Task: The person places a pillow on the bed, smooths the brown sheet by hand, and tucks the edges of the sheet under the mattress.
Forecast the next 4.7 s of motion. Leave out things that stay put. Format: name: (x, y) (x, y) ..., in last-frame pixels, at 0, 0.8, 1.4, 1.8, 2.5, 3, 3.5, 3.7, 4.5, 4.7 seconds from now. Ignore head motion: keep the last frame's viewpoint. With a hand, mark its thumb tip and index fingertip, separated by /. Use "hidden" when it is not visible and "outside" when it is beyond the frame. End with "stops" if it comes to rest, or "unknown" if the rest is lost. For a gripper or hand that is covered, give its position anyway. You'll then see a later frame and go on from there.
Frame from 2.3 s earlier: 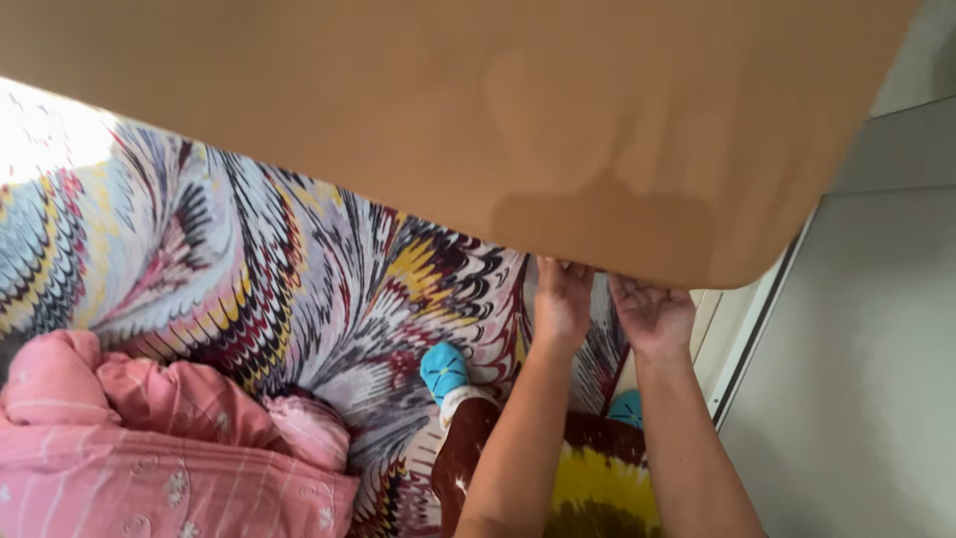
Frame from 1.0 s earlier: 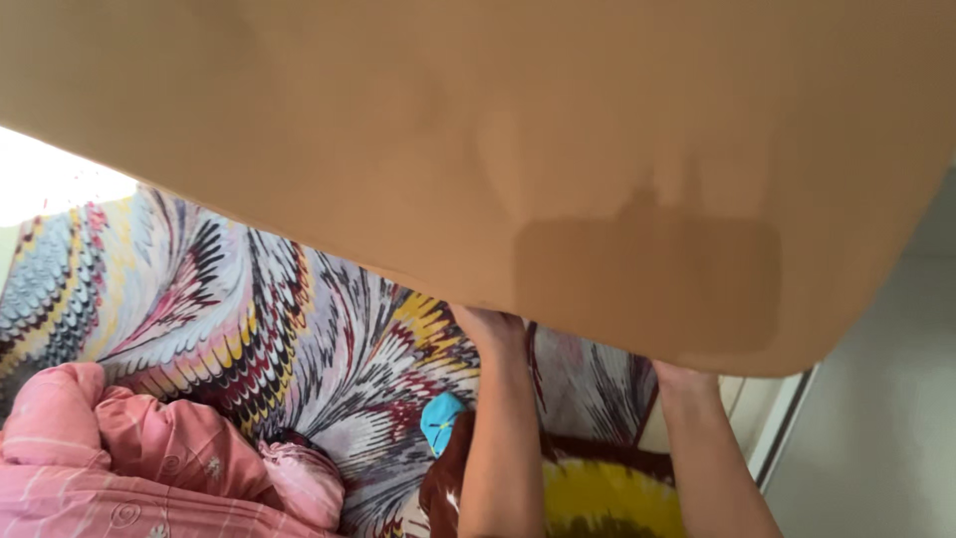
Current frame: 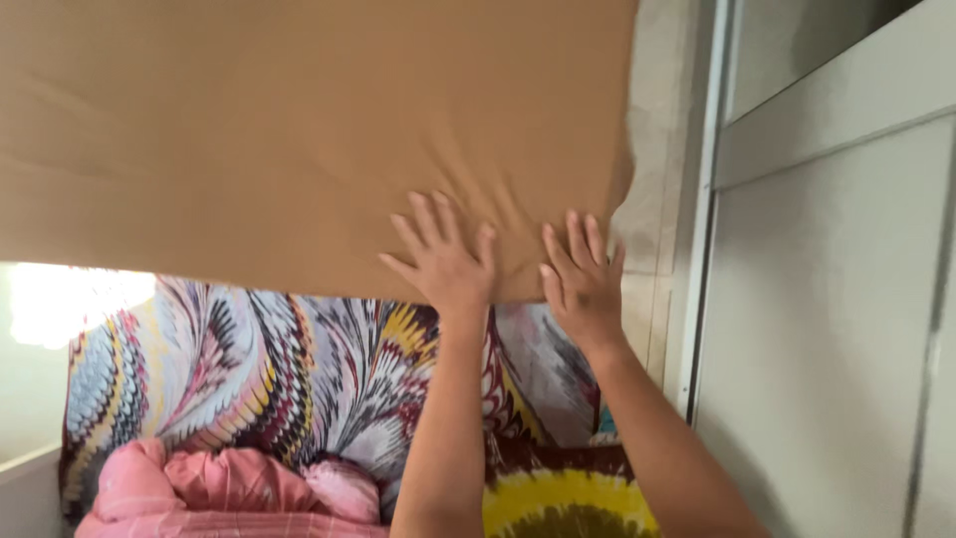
brown bed sheet: (321, 142) hidden hidden outside outside outside (187, 28) (276, 14) outside outside
left hand: (487, 225)/(439, 191) (559, 366)/(541, 320) (441, 369)/(412, 339) (356, 248)/(358, 246) (335, 224)/(361, 200) (333, 205)/(357, 169) (362, 186)/(372, 166) (352, 198)/(354, 188) (570, 218)/(569, 182) (539, 259)/(545, 218)
right hand: (542, 268)/(550, 227) (661, 390)/(673, 335) (592, 290)/(584, 227) (473, 220)/(427, 162) (402, 236)/(407, 233) (457, 153)/(438, 161) (440, 139)/(414, 138) (467, 130)/(436, 130) (609, 168)/(632, 114) (634, 210)/(664, 155)

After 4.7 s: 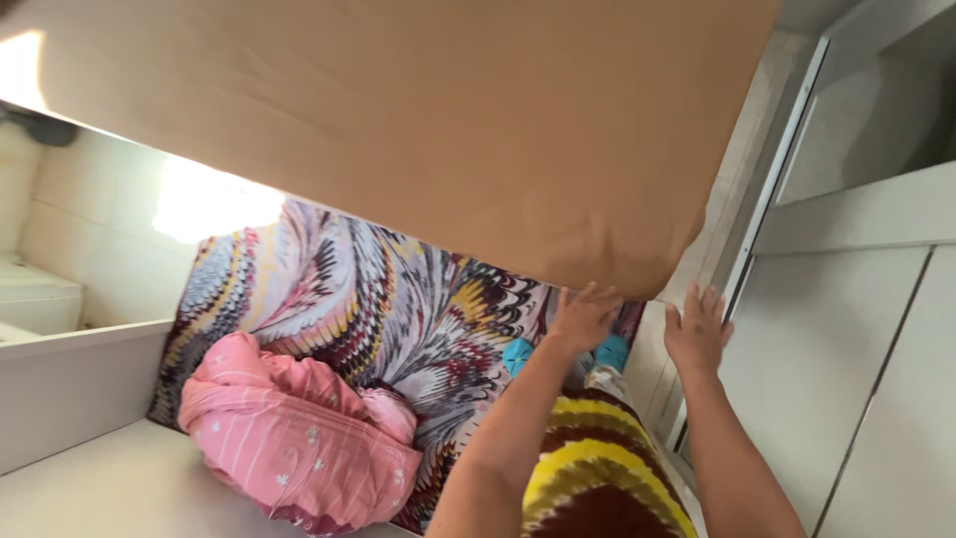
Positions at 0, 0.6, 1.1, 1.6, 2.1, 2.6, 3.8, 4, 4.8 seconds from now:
brown bed sheet: (418, 112) (418, 112) (418, 112) (418, 112) (418, 112) (484, 114) (533, 173) (538, 179) (505, 162)
left hand: (614, 317)/(622, 296) (577, 398)/(575, 365) (599, 434)/(602, 400) (600, 441)/(604, 406) (585, 425)/(589, 399) (580, 304)/(573, 299) (558, 265)/(577, 256) (554, 267)/(569, 259) (519, 284)/(521, 283)
right hand: (670, 307)/(694, 284) (680, 407)/(701, 374) (698, 452)/(722, 422) (683, 437)/(699, 407) (650, 378)/(654, 359) (648, 281)/(620, 282) (623, 288)/(602, 285) (636, 292)/(614, 287) (632, 297)/(604, 296)

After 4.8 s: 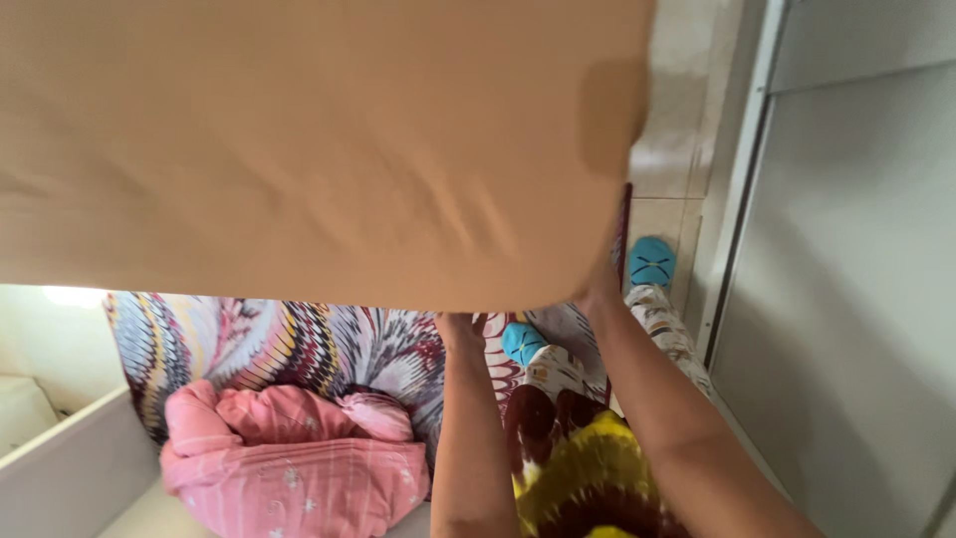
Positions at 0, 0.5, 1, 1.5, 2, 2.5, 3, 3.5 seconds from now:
brown bed sheet: (321, 149) outside outside outside outside outside outside hidden
pink patterned bedding bundle: (291, 463) (291, 463) (291, 463) (291, 463) (291, 463) (291, 463) (291, 463) (237, 472)
left hand: (449, 281)/(454, 274) (441, 308)/(456, 299) (451, 450)/(467, 412) outside outside outside (285, 507)/(300, 489) (309, 470)/(311, 466)
right hand: (601, 234)/(568, 243) (628, 271)/(593, 281) (743, 419)/(695, 433) (669, 404)/(636, 461) (273, 466)/(299, 489) (214, 505)/(233, 520) (238, 435)/(252, 440) (231, 460)/(231, 445)

